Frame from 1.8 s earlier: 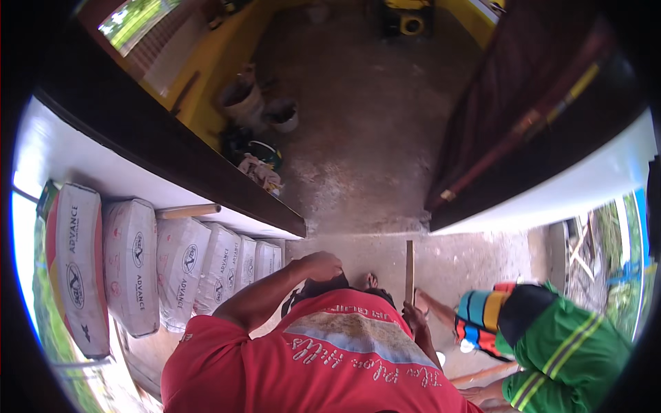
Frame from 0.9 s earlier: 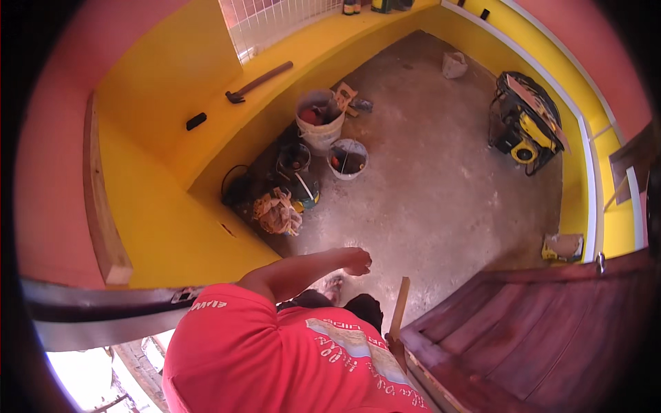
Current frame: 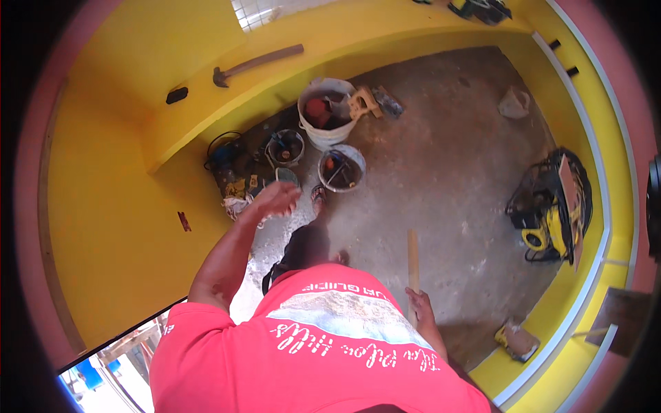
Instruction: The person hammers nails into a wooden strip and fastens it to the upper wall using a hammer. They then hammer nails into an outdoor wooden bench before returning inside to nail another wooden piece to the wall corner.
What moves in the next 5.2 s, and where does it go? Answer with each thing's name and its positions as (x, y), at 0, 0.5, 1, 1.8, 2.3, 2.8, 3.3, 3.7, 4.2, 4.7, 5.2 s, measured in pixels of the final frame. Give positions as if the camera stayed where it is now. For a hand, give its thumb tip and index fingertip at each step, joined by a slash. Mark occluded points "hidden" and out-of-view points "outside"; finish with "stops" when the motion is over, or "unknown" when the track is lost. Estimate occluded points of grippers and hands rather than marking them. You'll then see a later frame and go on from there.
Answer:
claw hammer with wooden handle: (256, 62) (257, 68) (242, 68) (407, 222) (433, 236) (432, 230) (429, 228) (427, 227) (429, 226) (431, 226) (445, 229)
light wooden strip: (413, 274) (425, 217) (442, 152) (400, 170) (375, 206) (365, 208) (365, 208) (365, 208) (365, 208) (365, 211) (380, 224)
small metal nail: hidden hidden hidden hidden hidden hidden hidden hidden (373, 180) (370, 167) hidden
left hand: (300, 190)/(295, 202) (262, 65)/(256, 71) (239, 61)/(235, 66) (407, 213)/(405, 218) (433, 229)/(434, 232) (432, 223)/(432, 227) (430, 220)/(431, 224) (429, 218)/(429, 222) (429, 217)/(429, 220) (431, 217)/(431, 220) (437, 223)/(439, 225)
right hand: (408, 289)/(410, 293) (420, 244)/(427, 247) (448, 165)/(452, 174) (427, 156)/(416, 147) (379, 208)/(371, 207) (384, 201)/(378, 199) (352, 171)/(349, 169) (345, 173)/(345, 168) (379, 175)/(377, 177) (382, 171)/(374, 168) (393, 210)/(400, 218)

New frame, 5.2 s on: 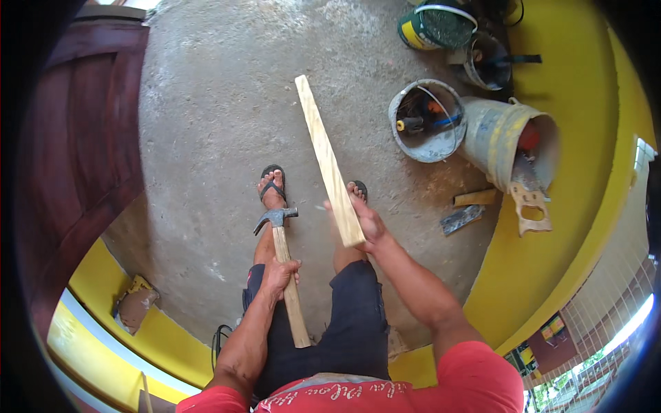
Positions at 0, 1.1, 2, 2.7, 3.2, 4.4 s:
claw hammer with wooden handle: (287, 277) (243, 285) (226, 249) (255, 231) (300, 187) (333, 200)
light wooden strip: (327, 160) (297, 123) (376, 166) (351, 165) (352, 163) (355, 167)
left hand: (301, 262)/(295, 263) (260, 272)/(254, 267) (241, 248)/(235, 244) (255, 249)/(252, 238) (291, 207)/(286, 197) (317, 212)/(318, 203)
right hand: (351, 196)/(329, 203) (315, 125)/(290, 132) (350, 124)/(346, 122) (371, 226)/(365, 226) (362, 180)/(362, 178) (358, 176)/(360, 175)

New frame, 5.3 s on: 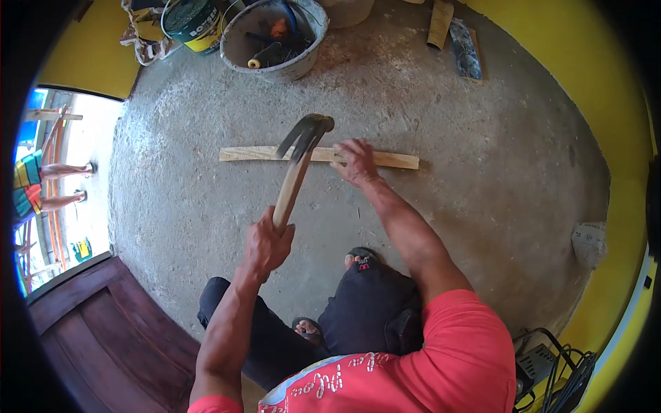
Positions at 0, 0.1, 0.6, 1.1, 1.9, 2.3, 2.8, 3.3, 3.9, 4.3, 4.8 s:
claw hammer with wooden handle: (289, 192) (285, 200) (295, 216) (258, 206) (309, 178) (298, 190) (304, 196) (148, 192) hidden hidden hidden
light wooden strip: (321, 154) (326, 152) (329, 160) (333, 158) (332, 157) (322, 160) (324, 155) (323, 175) hidden hidden hidden
left hand: (290, 224)/(279, 220) (292, 232)/(280, 225) (308, 236)/(296, 233) (305, 232)/(294, 228) (296, 210)/(291, 206) (287, 218)/(279, 209) (288, 229)/(283, 222) (170, 268)/(145, 233) unknown
right hand: (338, 159)/(341, 148) (357, 164)/(359, 147) (361, 175)/(363, 156) (364, 175)/(367, 158) (361, 174)/(363, 156) (357, 175)/(358, 157) (358, 174)/(359, 155) (380, 206)/(395, 194) unknown

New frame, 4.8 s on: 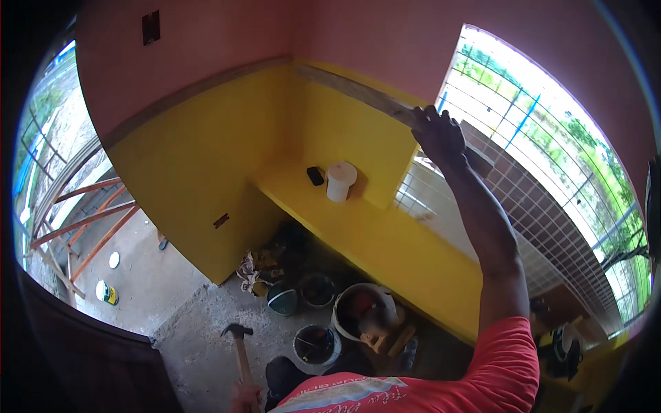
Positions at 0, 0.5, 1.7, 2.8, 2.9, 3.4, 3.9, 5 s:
claw hammer with wooden handle: (244, 370) (237, 365) (243, 359) (249, 352) (249, 351) (253, 345) (254, 338) (262, 331)
light wooden strip: (393, 108) (371, 86) stops
left hand: (260, 385)/(255, 390) (249, 382)/(247, 378) (238, 376)/(238, 377) (243, 357)/(242, 357) (243, 356)/(242, 357) (247, 351)/(246, 352) (250, 355)/(249, 355) (256, 348)/(256, 350)
right hand: (420, 129)/(423, 112) (391, 95)/(390, 89) (380, 94)/(380, 88) stops

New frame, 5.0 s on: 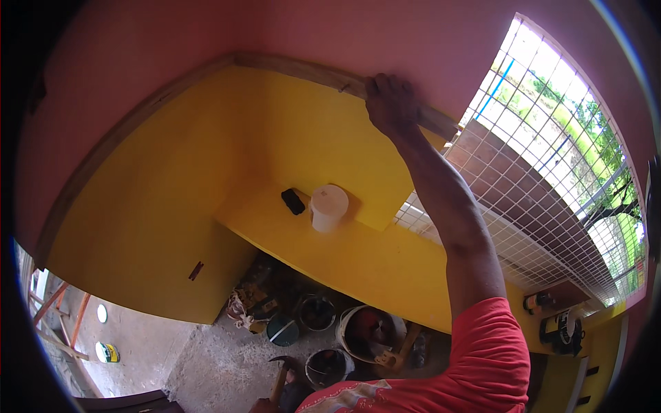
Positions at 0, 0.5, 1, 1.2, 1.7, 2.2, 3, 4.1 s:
claw hammer with wooden handle: (277, 390) (274, 390) (286, 275) (320, 180) (347, 142) (340, 154) (358, 147) (268, 208)
left hand: (277, 409)/(277, 410) (275, 408)/(275, 408) (306, 302)/(302, 298) (339, 213)/(332, 206) (361, 167)/(354, 168) (370, 168)/(364, 172) (371, 173)/(364, 175) (348, 185)/(339, 183)

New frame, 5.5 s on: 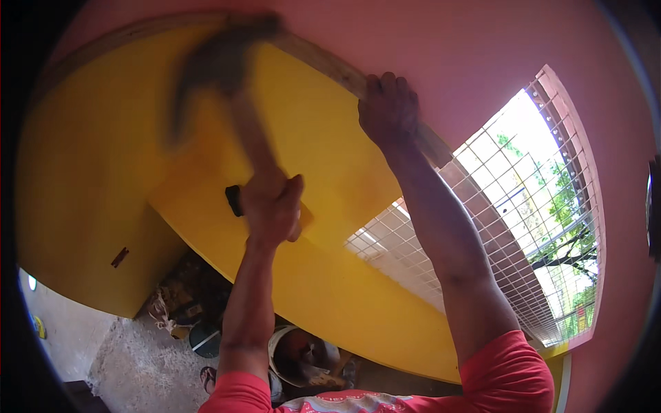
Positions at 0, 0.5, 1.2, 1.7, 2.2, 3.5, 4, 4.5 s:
claw hammer with wooden handle: (251, 134) (262, 156) (369, 224) (394, 223) (381, 217) (406, 233) (421, 236) (406, 236)
left hand: (299, 182)/(289, 190) (300, 198)/(291, 206) (393, 236)/(386, 237) (414, 221)/(408, 228) (407, 218)/(401, 222) (435, 239)/(431, 239) (443, 240)/(438, 238) (438, 243)/(434, 242)
right hand: (372, 99)/(374, 84) (364, 92)/(366, 82) (426, 155)/(434, 129) stops

